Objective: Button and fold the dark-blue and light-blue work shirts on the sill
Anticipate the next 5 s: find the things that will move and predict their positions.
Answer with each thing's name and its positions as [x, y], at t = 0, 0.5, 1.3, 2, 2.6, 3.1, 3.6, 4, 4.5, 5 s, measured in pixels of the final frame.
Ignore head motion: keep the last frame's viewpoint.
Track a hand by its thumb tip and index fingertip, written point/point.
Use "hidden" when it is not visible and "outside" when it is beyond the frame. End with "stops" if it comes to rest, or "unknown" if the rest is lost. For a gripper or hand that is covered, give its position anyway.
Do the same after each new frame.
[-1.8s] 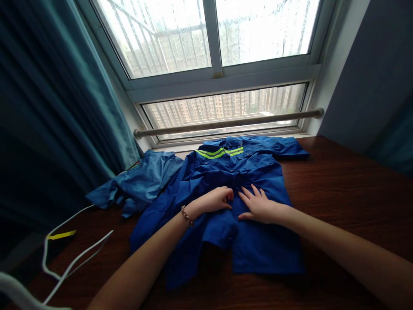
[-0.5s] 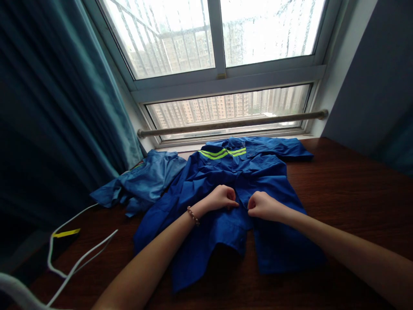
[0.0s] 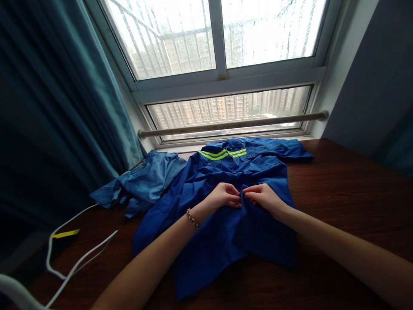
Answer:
left hand: [243, 199]/[240, 196] [246, 194]/[244, 195] [241, 187]/[238, 191] [245, 191]/[241, 190] [240, 189]/[237, 188] [239, 188]/[235, 187] [255, 232]/[257, 222] [252, 226]/[250, 224] [245, 199]/[243, 196] [241, 194]/[240, 190]
right hand: [245, 195]/[240, 194] [245, 196]/[246, 196] [242, 196]/[247, 194] [245, 186]/[249, 197] [238, 237]/[239, 230] [245, 191]/[246, 203] [261, 168]/[257, 179] [259, 173]/[260, 184] [250, 185]/[255, 199] [250, 188]/[245, 194]

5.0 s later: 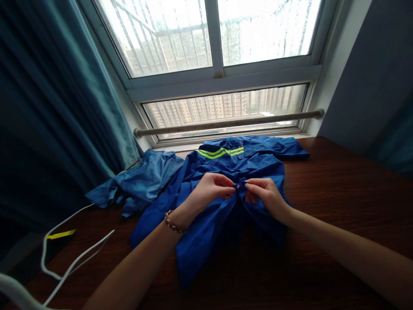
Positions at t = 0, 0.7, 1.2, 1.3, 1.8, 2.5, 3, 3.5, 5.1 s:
right hand: [246, 185]/[242, 192] [242, 189]/[237, 188] [240, 195]/[244, 197] [241, 197]/[244, 199] [240, 193]/[242, 194] [239, 192]/[245, 193] [239, 192]/[246, 193] [242, 183]/[245, 189] unknown

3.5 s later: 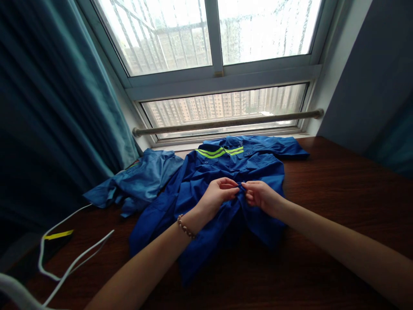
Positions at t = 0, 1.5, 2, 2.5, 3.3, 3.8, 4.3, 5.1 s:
dark-blue work shirt: [226, 189] hidden hidden [263, 230] [283, 212] [282, 210] [278, 207] [277, 207]

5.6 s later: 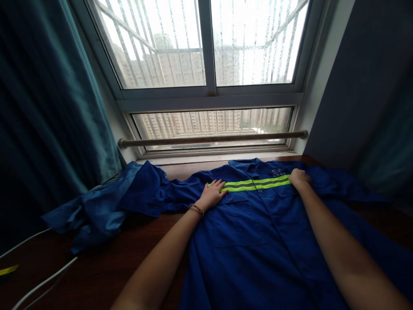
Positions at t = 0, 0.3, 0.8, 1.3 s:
left hand: [228, 190]/[227, 182] [228, 189]/[227, 182] [223, 188]/[222, 185] [205, 182]/[205, 174]
right hand: [292, 176]/[295, 174] [283, 151]/[284, 151] [248, 178]/[250, 171] [258, 175]/[264, 171]

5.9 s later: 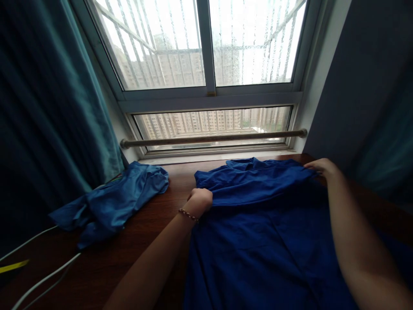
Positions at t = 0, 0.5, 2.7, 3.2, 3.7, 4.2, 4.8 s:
dark-blue work shirt: [268, 232] [265, 232] [240, 195] [248, 195] [248, 204] [249, 208] [248, 210]
left hand: [206, 210]/[209, 202] [230, 194]/[226, 182] [190, 123]/[186, 120] [180, 187]/[181, 180] [178, 206]/[182, 201] [163, 234]/[175, 212] [213, 239]/[210, 233]

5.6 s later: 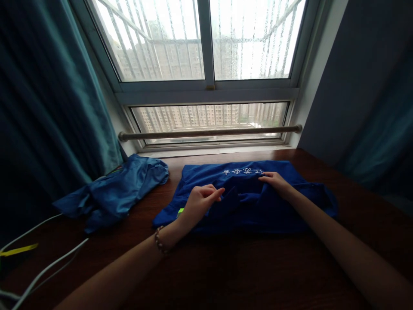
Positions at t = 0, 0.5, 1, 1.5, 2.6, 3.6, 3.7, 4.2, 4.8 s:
dark-blue work shirt: [245, 198] [243, 198] [245, 199] [245, 198] [244, 197] [243, 196] [243, 196] [246, 198] [284, 221]
left hand: [225, 191]/[221, 204] [229, 228]/[218, 210] [222, 226]/[220, 222] [226, 212]/[221, 212] [222, 206]/[216, 188] [232, 213]/[231, 193] [231, 212]/[229, 191] [231, 226]/[220, 197] [211, 199]/[216, 186]
right hand: [258, 179]/[256, 179] [279, 186]/[280, 177] [278, 167]/[277, 163] [281, 169]/[277, 166] [246, 207]/[242, 192] unknown

